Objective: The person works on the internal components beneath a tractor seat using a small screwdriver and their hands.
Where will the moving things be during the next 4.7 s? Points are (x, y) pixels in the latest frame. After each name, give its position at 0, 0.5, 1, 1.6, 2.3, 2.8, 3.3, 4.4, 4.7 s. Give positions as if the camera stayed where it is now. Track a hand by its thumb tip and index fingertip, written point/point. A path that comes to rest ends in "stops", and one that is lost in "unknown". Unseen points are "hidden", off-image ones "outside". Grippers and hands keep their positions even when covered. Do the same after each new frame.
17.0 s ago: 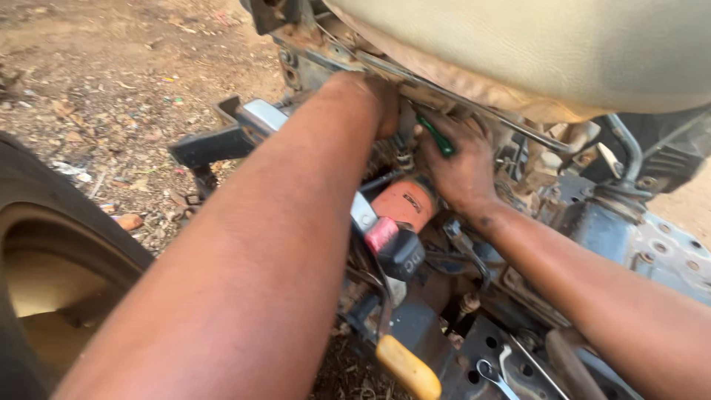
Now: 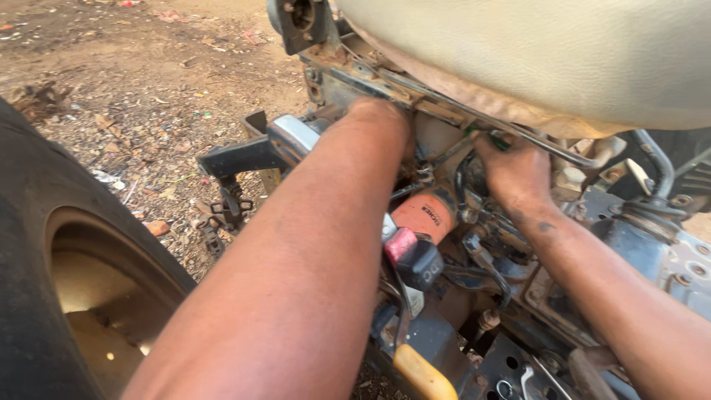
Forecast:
green-handled screwdriver: (489, 138) (475, 129) (455, 139) (446, 140) (424, 156) (443, 123) (479, 136) (483, 176) (482, 177)
right hand: (471, 134)/(487, 126) (484, 127)/(505, 113) (464, 138)/(474, 130) (472, 129)/(472, 130) (473, 133)/(483, 132) (435, 150)/(445, 140) (469, 141)/(480, 141) (456, 172)/(459, 170) (453, 168)/(454, 170)

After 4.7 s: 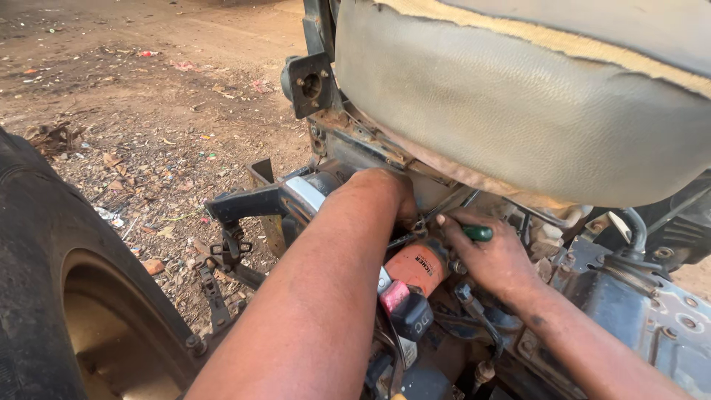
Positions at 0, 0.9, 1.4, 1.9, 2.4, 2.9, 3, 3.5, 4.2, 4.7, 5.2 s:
green-handled screwdriver: (472, 232) (487, 221) (482, 227) (481, 223) (480, 224) (483, 224) (484, 222) (465, 233) (473, 230) stops
right hand: (446, 223)/(447, 225) (464, 210)/(465, 213) (458, 214)/(461, 219) (459, 216)/(461, 214) (460, 216)/(461, 218) (459, 216)/(460, 215) (461, 215)/(460, 215) (447, 221)/(451, 220) (448, 220)/(455, 224) stops

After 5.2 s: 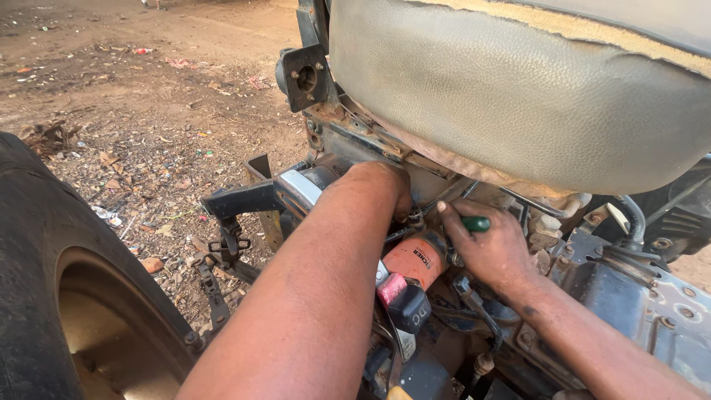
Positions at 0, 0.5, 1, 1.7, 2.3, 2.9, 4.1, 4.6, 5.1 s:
green-handled screwdriver: (470, 223) (476, 221) (476, 223) (480, 219) (475, 212) (390, 184) (394, 214) (419, 196) (418, 202)
left hand: (393, 217)/(391, 202) (393, 217)/(391, 202) (394, 216)/(393, 201) (394, 216)/(392, 200) (380, 185)/(377, 159) (345, 183)/(342, 167) (348, 185)/(346, 172) stops
right hand: (446, 210)/(453, 219) (449, 208)/(454, 218) (450, 213)/(455, 217) (456, 215)/(457, 214) (446, 201)/(451, 200) (379, 195)/(386, 176) (376, 211)/(383, 206) (394, 191)/(404, 197) (390, 192)/(402, 199)

